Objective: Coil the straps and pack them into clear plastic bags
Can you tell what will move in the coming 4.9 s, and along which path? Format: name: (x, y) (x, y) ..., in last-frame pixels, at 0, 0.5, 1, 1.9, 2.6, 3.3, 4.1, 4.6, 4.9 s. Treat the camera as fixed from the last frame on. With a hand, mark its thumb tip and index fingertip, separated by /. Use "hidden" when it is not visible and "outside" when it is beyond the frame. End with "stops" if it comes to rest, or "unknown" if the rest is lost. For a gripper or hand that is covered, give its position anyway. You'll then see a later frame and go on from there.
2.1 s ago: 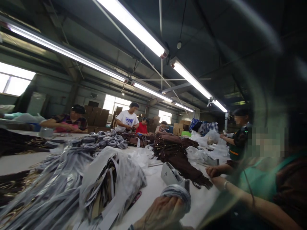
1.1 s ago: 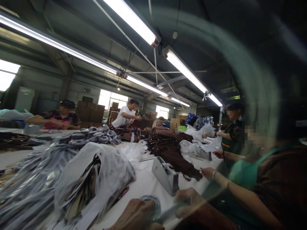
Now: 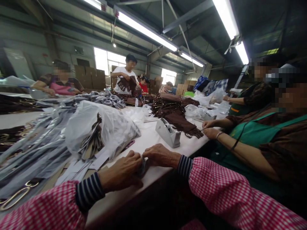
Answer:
coiled strap in a clear plastic sleeve: (142, 166) (132, 165) (138, 160) (143, 166) (139, 162) (134, 157) (136, 148) (142, 155) (142, 156)
paper band strip: hidden hidden hidden hidden (102, 149) (128, 130) (146, 154) (145, 159) (144, 159)
left hand: (137, 181)/(141, 171) (121, 180)/(133, 171) (136, 170)/(135, 173) (146, 179)/(143, 176) (148, 178)/(151, 158) (139, 158)/(133, 163) (139, 143)/(139, 150) (146, 163)/(143, 167) (142, 159)/(143, 153)
right hand: (148, 162)/(145, 160) (144, 167)/(138, 164) (153, 159)/(145, 148) (141, 149)/(140, 151) (103, 159)/(103, 160) (135, 125)/(140, 128) (140, 156)/(147, 147) (146, 164)/(145, 167) (145, 161)/(145, 161)

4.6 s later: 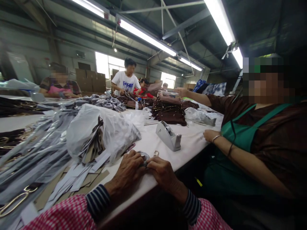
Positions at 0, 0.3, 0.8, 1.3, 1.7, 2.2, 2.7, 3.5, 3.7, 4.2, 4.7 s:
coiled strap in a clear plastic sleeve: (143, 159) (143, 160) (138, 160) (138, 159) (139, 159) (139, 156) (143, 157) (144, 158) (141, 154) (139, 151) (137, 152)
paper band strip: (146, 164) (145, 164) (143, 164) (142, 163) (141, 160) (140, 155) (144, 160) (145, 162) (143, 156) (141, 150) (140, 152)
left hand: (147, 168)/(144, 171) (143, 163)/(144, 157) (145, 167)/(144, 160) (144, 167)/(144, 167) (145, 164)/(146, 164) (140, 157)/(136, 163) (144, 161)/(140, 164) (145, 164)/(141, 166) (143, 158)/(139, 162) (140, 152)/(137, 156) (140, 154)/(137, 158)
right hand: (147, 168)/(146, 171) (147, 165)/(146, 166) (143, 166)/(146, 164) (145, 162)/(144, 166) (146, 159)/(144, 161) (151, 163)/(141, 153) (169, 144)/(166, 136) (177, 131)/(178, 133) (180, 135)/(181, 137) (172, 147)/(176, 150) (139, 152)/(145, 156)

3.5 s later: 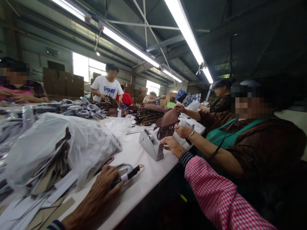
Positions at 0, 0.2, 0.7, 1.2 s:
coiled strap in a clear plastic sleeve: (123, 174) (120, 169) (117, 166) (115, 167)
paper band strip: (125, 178) (122, 171) (119, 165) (119, 167)
left hand: (124, 180)/(119, 184) (122, 174)/(118, 180) (118, 167)/(115, 173) (118, 170)/(115, 175)
right hand: (160, 139)/(161, 141) (162, 144)/(164, 145) (154, 158)/(159, 160) (117, 167)/(124, 171)

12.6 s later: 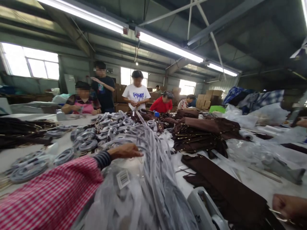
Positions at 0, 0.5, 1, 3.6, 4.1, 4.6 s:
bundle of plastic-sleeved straps with gold clasps: (158, 169) outside hidden hidden hidden hidden
left hand: (146, 150)/(136, 154) outside unknown
right hand: (201, 199)/(189, 181) outside outside unknown

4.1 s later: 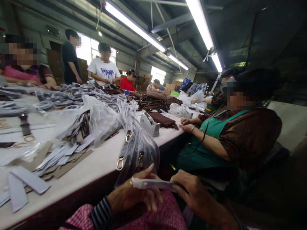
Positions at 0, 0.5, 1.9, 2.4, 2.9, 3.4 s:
long strap in a clear plastic sleeve: (156, 185) (168, 175) (155, 161) (144, 171) (155, 161) (164, 154)
left hand: (155, 168)/(166, 188) (169, 181)/(175, 187) (159, 164)/(147, 172) (152, 157)/(152, 169) (161, 157)/(159, 168) (170, 152)/(173, 162)
right hand: (173, 186)/(171, 190) (178, 157)/(172, 153) unknown

